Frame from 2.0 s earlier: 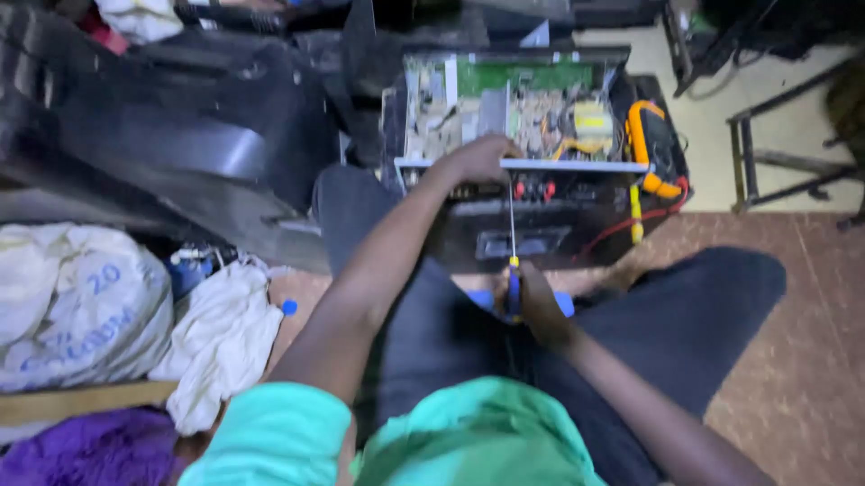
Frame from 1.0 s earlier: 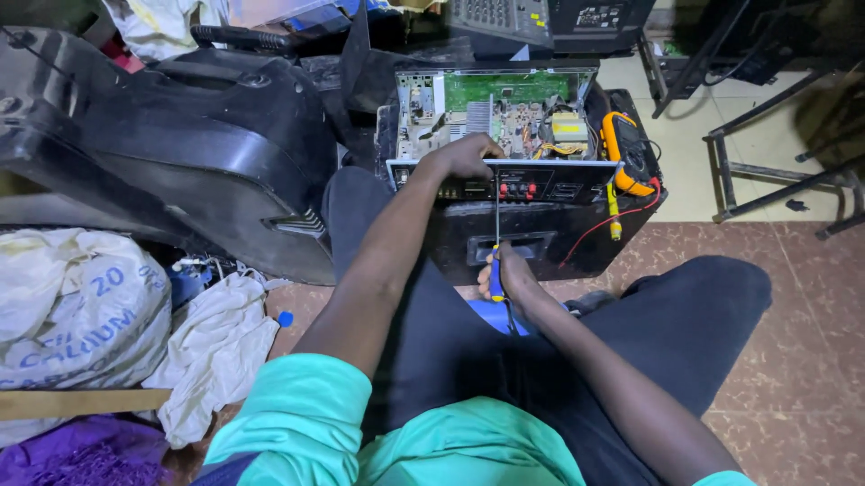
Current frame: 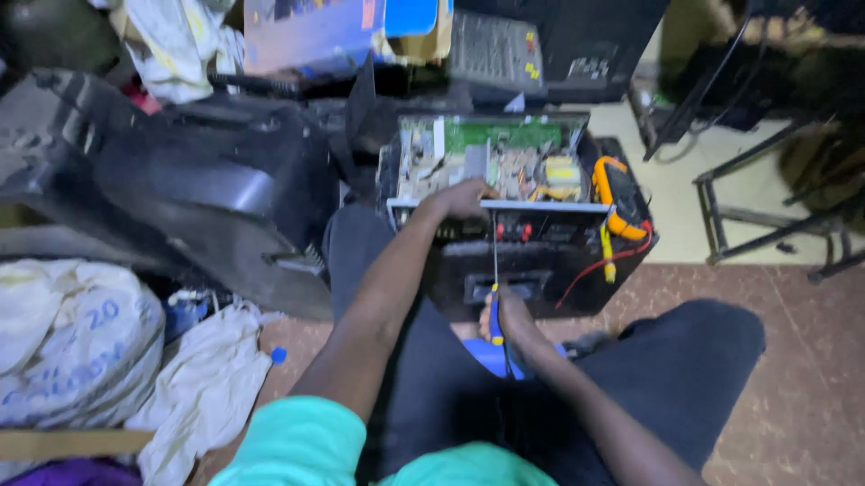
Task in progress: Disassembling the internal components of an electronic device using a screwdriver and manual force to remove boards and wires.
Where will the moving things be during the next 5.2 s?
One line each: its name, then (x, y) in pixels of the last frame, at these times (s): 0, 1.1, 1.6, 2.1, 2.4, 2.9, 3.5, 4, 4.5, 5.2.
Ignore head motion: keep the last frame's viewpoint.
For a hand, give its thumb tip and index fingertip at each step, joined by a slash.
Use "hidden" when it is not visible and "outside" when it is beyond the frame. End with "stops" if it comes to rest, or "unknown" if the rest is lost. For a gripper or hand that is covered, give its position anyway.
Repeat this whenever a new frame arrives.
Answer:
blue and yellow screwdriver: (495, 286) (494, 286) (497, 291) (502, 288) (497, 292) (502, 293) (493, 291) (500, 294) (502, 293) (514, 285)
right hand: (494, 292)/(485, 304) (480, 299)/(496, 295) (486, 301)/(503, 292) (496, 296)/(493, 296) (488, 285)/(486, 292) (488, 295)/(489, 289) (485, 276)/(484, 278) (488, 264)/(482, 266) (489, 235)/(482, 241) (499, 224)/(494, 238)

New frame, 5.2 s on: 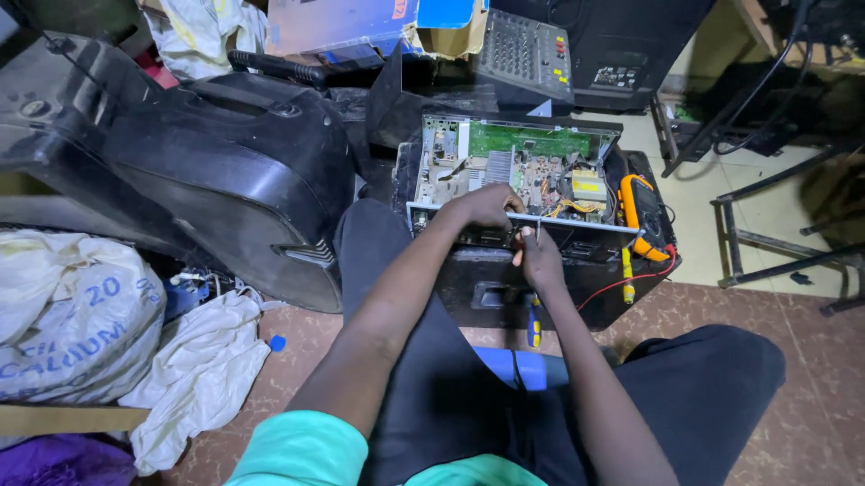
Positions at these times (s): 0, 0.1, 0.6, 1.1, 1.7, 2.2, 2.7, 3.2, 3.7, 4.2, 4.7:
blue and yellow screwdriver: (535, 290) (540, 292) (563, 237) (585, 220) (537, 195) (578, 209) (578, 257) (550, 247) (610, 222) (622, 182) (576, 205)
left hand: (510, 231)/(523, 225) (509, 232)/(521, 225) (509, 204)/(515, 197) (496, 216)/(505, 221) (406, 195)/(408, 190) (405, 216)/(412, 217) (455, 188)/(462, 182) (548, 244)/(555, 256) (540, 211)/(535, 214) (548, 198)/(537, 207) (536, 191)/(496, 150)
right hand: (526, 227)/(518, 240) (528, 223)/(524, 238) (524, 212)/(526, 221) (518, 227)/(518, 213) (503, 170)/(504, 172) (559, 173)/(555, 177) (580, 198)/(575, 199) (548, 217)/(535, 223) (610, 178)/(597, 185) (602, 181)/(598, 191) (545, 204)/(568, 200)

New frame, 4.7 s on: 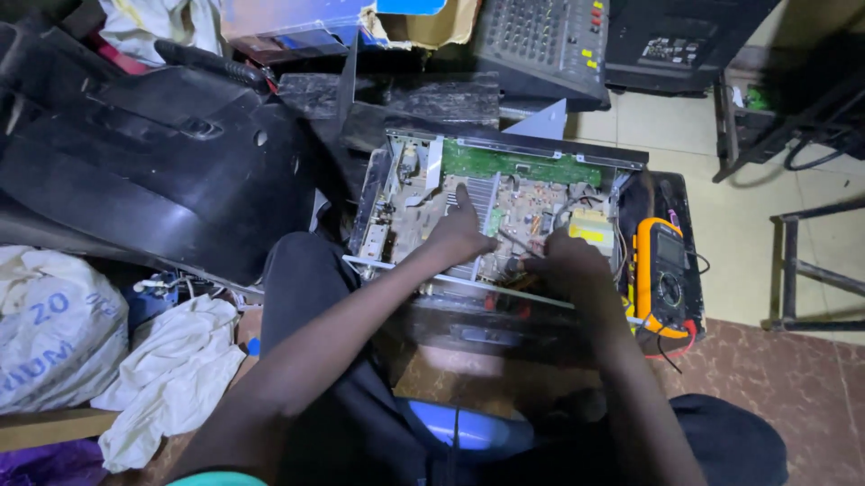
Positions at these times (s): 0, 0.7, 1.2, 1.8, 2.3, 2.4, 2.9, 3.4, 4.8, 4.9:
blue and yellow screwdriver: (557, 266) (556, 265) (555, 268) (556, 272) (554, 271) (559, 270) (600, 251) (567, 236) (604, 227) (597, 228)
left hand: (502, 252)/(462, 191) (492, 248)/(454, 192) (492, 251)/(458, 200) (502, 250)/(455, 191) (494, 256)/(452, 202) (497, 252)/(456, 198) (496, 248)/(459, 200) (496, 244)/(455, 197) (523, 215)/(522, 213) (524, 213)/(522, 212)
right hand: (517, 263)/(550, 255) (525, 258)/(545, 249) (524, 266)/(539, 260) (521, 266)/(525, 264) (521, 265)/(523, 252) (533, 266)/(531, 248) (573, 250)/(580, 237) (557, 243)/(550, 236) (580, 231)/(575, 222) (570, 234)/(567, 228)

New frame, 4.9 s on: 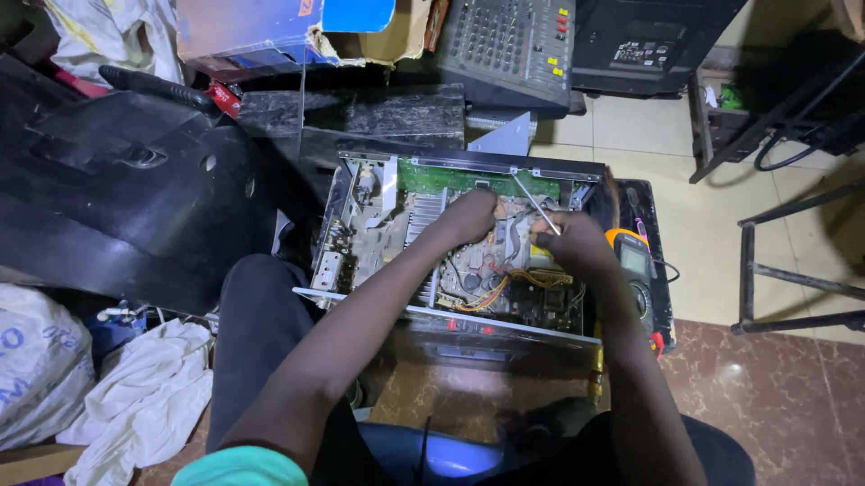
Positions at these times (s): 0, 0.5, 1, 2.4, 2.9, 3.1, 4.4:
blue and yellow screwdriver: (561, 235) (526, 254) (518, 250) (528, 264) (527, 269) (522, 267) (510, 315)
left hand: (490, 221)/(489, 220) (475, 268)/(478, 249) (483, 281)/(480, 255) (490, 294)/(491, 277) (484, 284)/(487, 271) (462, 257)/(459, 229) (464, 278)/(426, 226)
right hand: (534, 242)/(531, 236) (501, 250)/(521, 250) (500, 257)/(510, 261) (503, 253)/(515, 254) (499, 259)/(509, 260) (502, 266)/(514, 269) (486, 322)/(499, 338)

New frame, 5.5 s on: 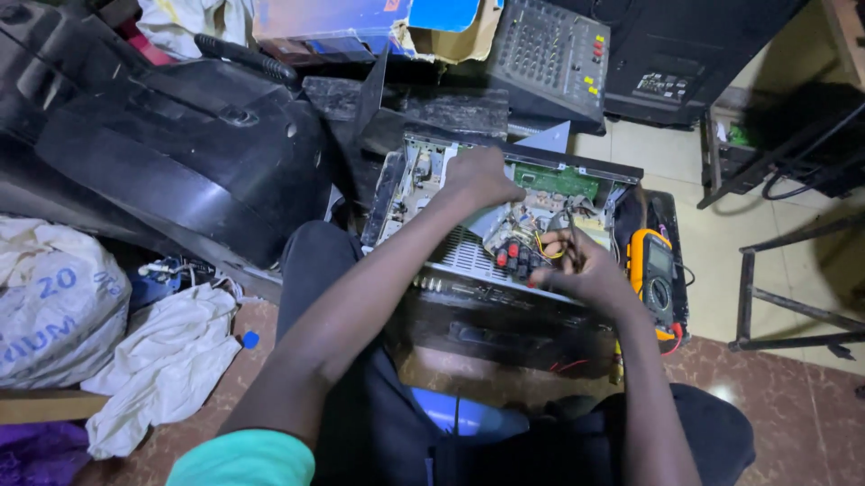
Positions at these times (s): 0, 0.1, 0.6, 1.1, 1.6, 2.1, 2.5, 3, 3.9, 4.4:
blue and yellow screwdriver: (578, 261) (573, 268) (566, 278) (559, 288) (552, 298) (612, 272) (621, 256) hidden hidden (618, 251)
circuit board with heatsink and red terminals: (514, 223) (517, 224) (547, 203) (550, 204) (509, 228) (502, 231) (512, 218) (525, 215) (553, 231) (555, 234)
yellow transformer with wires: (595, 240) (595, 240) (595, 240) (595, 240) (595, 240) (576, 240) (586, 236) (573, 238) hidden hidden
left hand: (520, 197)/(498, 192) (522, 199)/(495, 192) (506, 171)/(501, 159) (512, 203)/(530, 156) (455, 219)/(451, 186) (482, 205)/(480, 209) (492, 186)/(476, 180) (553, 183)/(515, 165) (596, 157)/(568, 163) (532, 213)/(528, 211)
right hand: (531, 288)/(547, 241) (519, 283)/(545, 231) (572, 238)/(585, 209) (576, 234)/(587, 207) (515, 277)/(535, 241) (576, 251)/(581, 239) (584, 244)/(614, 214) (585, 261)/(592, 229) (554, 222)/(588, 207) (579, 240)/(596, 224)

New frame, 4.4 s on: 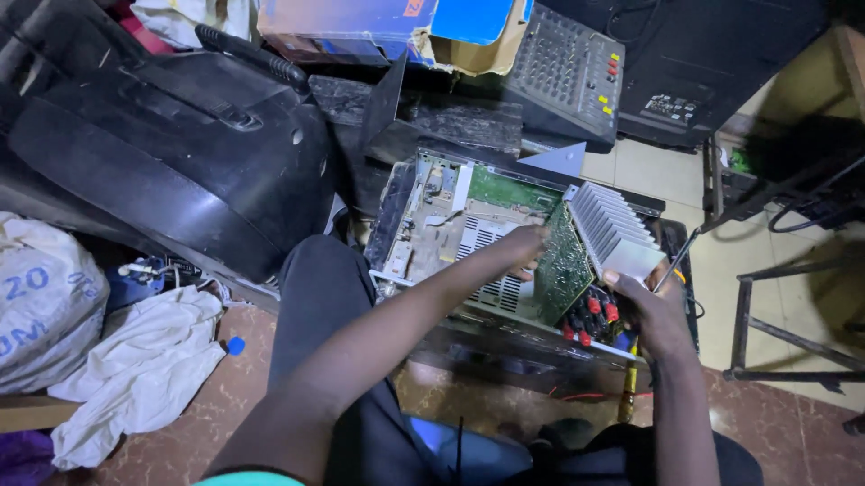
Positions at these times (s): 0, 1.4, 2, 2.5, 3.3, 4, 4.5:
blue and yellow screwdriver: (655, 292) hidden (648, 290) (635, 314) (635, 314) hidden hidden
circuit board with heatsink and red terminals: (581, 263) (543, 242) (526, 246) (532, 245) (530, 244) (536, 246) (541, 248)
yellow transformer with wires: hidden hidden (603, 270) (603, 270) (603, 270) (608, 267) (656, 275)
pink-handled brush: hidden hidden hidden hidden (731, 248) (645, 262) (664, 240)
left hand: (550, 233)/(544, 228) (518, 206)/(516, 219) (480, 214)/(485, 224) (489, 211)/(494, 223) (485, 209)/(497, 212) (507, 201)/(495, 208) (503, 200)/(512, 217)
right hand: (609, 272)/(626, 255) (577, 241)/(601, 204) (645, 271)/(640, 267) (690, 266)/(678, 260) (735, 260)/(729, 274) (613, 274)/(618, 265) (661, 262)/(649, 268)

